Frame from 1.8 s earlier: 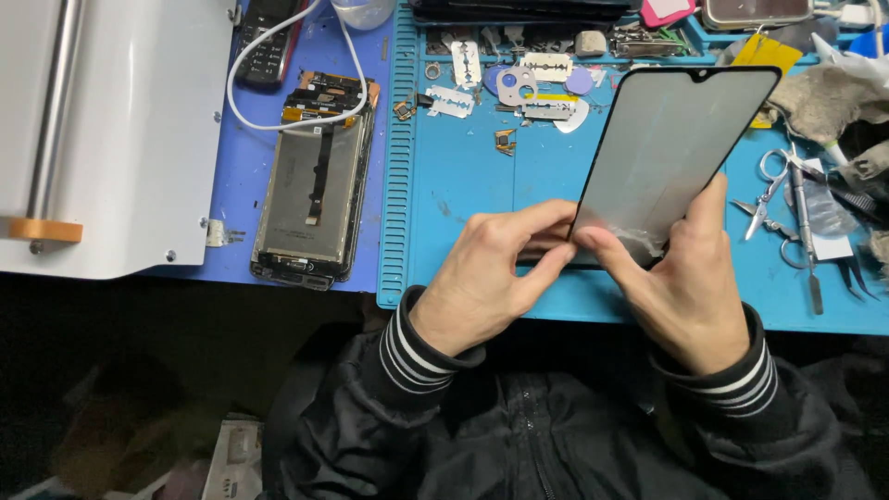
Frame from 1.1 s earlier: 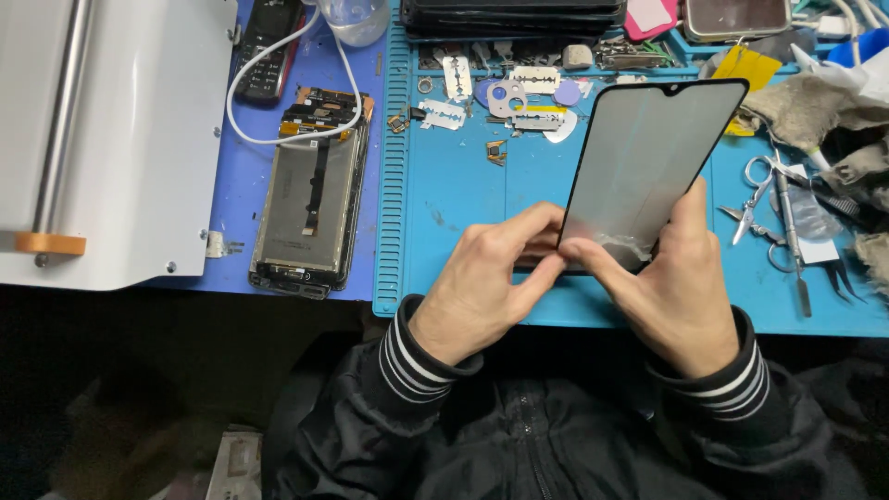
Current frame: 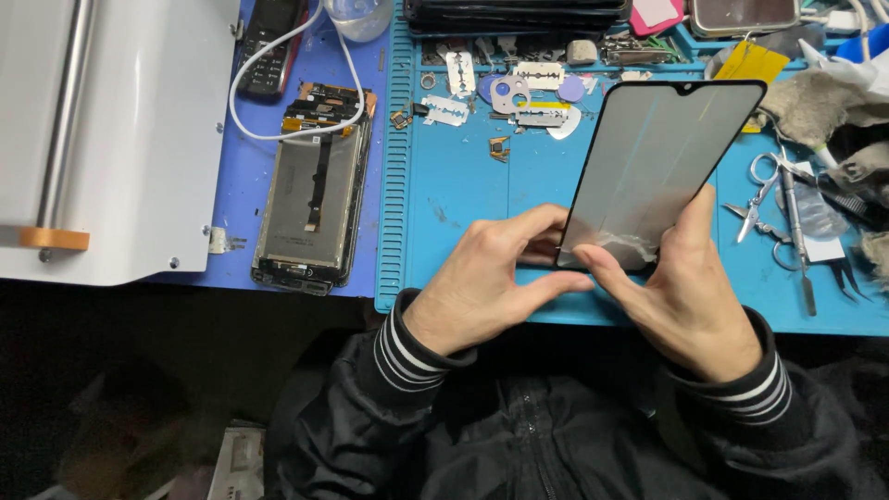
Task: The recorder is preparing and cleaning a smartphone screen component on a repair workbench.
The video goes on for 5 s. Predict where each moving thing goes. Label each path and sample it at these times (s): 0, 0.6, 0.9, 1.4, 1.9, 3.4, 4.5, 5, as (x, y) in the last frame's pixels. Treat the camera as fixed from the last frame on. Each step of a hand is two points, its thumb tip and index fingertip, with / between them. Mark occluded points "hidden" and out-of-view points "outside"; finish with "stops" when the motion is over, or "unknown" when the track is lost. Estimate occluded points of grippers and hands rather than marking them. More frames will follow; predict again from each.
left hand: (591, 283)/(574, 244) (568, 254)/(570, 244) (593, 249)/(566, 251) (590, 252)/(564, 234) (605, 229)/(578, 237) (631, 268)/(623, 228) (599, 236)/(593, 243) (598, 273)/(597, 233)
right hand: (588, 249)/(652, 195) (586, 241)/(659, 172) (594, 253)/(647, 179) (610, 228)/(635, 170) (603, 256)/(627, 177) (611, 240)/(637, 188) (611, 253)/(629, 178) (607, 230)/(634, 180)

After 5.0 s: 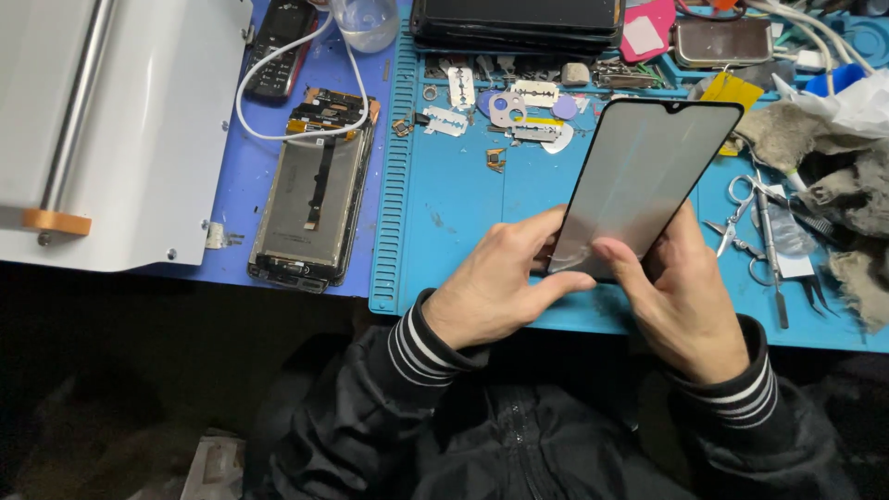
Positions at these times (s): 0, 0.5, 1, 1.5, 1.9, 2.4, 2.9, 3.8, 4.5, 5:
left hand: (597, 283)/(596, 245) (597, 246)/(582, 253) (586, 268)/(588, 253) (585, 232)/(547, 258) (593, 242)/(571, 258) (602, 275)/(611, 243) (614, 249)/(608, 245) (594, 256)/(608, 245) (582, 259)/(589, 248) (580, 258)/(574, 255)
right hand: (606, 243)/(632, 196) (608, 259)/(625, 199) (602, 243)/(638, 188) (598, 255)/(637, 187) (601, 259)/(632, 190) (600, 253)/(626, 189) (597, 276)/(617, 197) (612, 264)/(624, 223) (609, 266)/(626, 240) (617, 249)/(632, 232)

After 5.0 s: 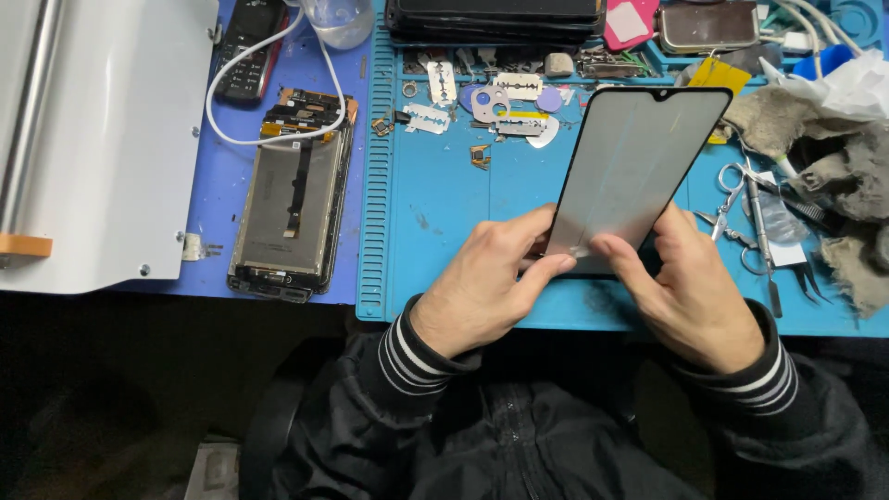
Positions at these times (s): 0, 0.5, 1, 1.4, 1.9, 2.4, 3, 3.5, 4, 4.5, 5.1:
notched phone screen glass panel: (629, 179) (626, 181) (626, 181) (631, 183) (631, 183) (629, 182) (628, 183) (613, 191) (603, 203) (625, 208) (613, 199)
left hand: (569, 256)/(562, 253) (568, 254)/(569, 246) (569, 255)/(569, 249) (567, 255)/(564, 251) (568, 255)/(565, 249) (570, 255)/(565, 251) (569, 254)/(570, 244) (575, 243)/(562, 243) (559, 250)/(543, 254) (592, 258)/(586, 254) (579, 262)/(607, 235)
right hand: (607, 244)/(621, 226) (615, 236)/(614, 212) (614, 253)/(608, 204) (613, 254)/(609, 227) (611, 246)/(623, 236) (617, 237)/(634, 229) (621, 257)/(620, 222) (687, 223)/(749, 289) (702, 224)/(730, 297) (815, 270)/(779, 354) (648, 242)/(641, 231)

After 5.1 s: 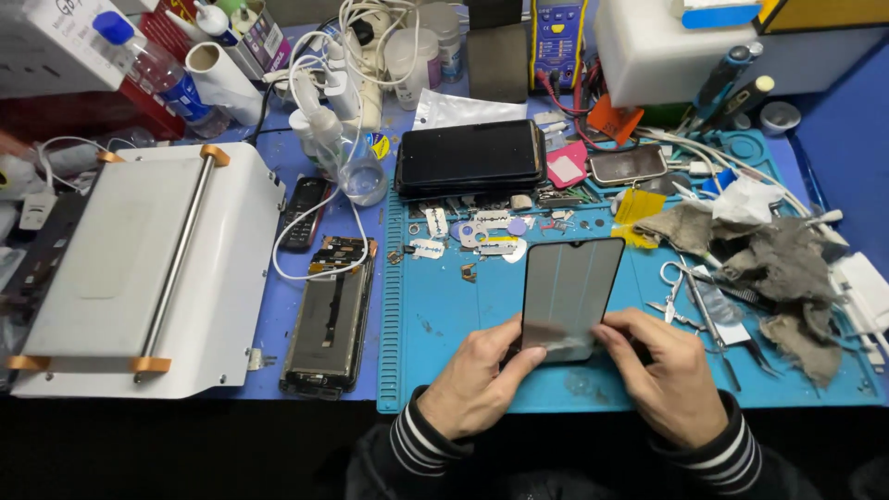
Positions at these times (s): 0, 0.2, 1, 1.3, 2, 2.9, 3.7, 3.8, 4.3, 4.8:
notched phone screen glass panel: (567, 300) (571, 308) (574, 278) (568, 287) (570, 283) (562, 278) (555, 299) (556, 301) (559, 296) (558, 304)
left hand: (542, 349)/(563, 328) (530, 359)/(555, 330) (546, 323)/(552, 295) (548, 312)/(557, 283) (550, 324)/(550, 299) (542, 316)/(547, 299) (560, 343)/(544, 289) (563, 354)/(544, 289) (569, 341)/(528, 288) (571, 341)/(537, 287)
right hand: (602, 333)/(597, 324) (589, 347)/(589, 346) (586, 335)/(590, 332) (586, 343)/(593, 342) (579, 330)/(588, 332) (571, 338)/(580, 325) (578, 346)/(572, 330) (578, 348)/(576, 332) (588, 345)/(577, 336) (580, 361)/(575, 343)

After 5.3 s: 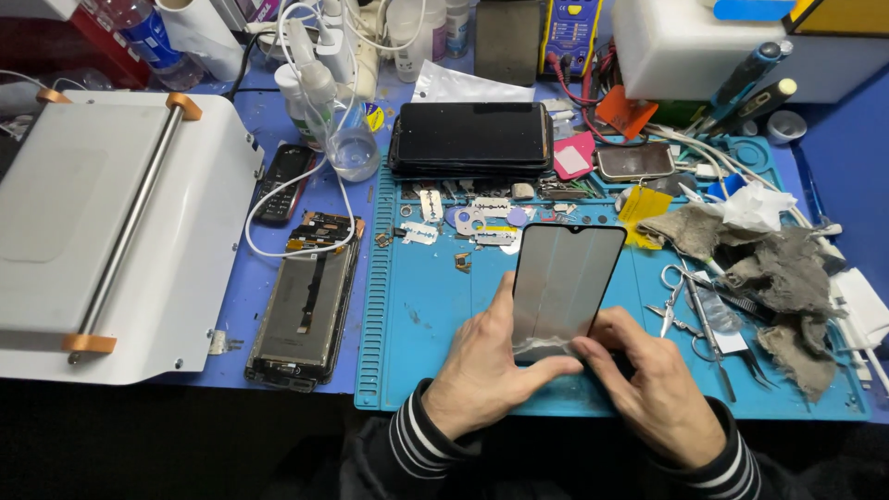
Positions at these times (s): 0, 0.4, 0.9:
left hand: (579, 364)/(523, 271) (567, 344)/(530, 284) (551, 333)/(539, 302)
right hand: (580, 350)/(583, 340) (577, 357)/(566, 333) (575, 353)/(575, 334)

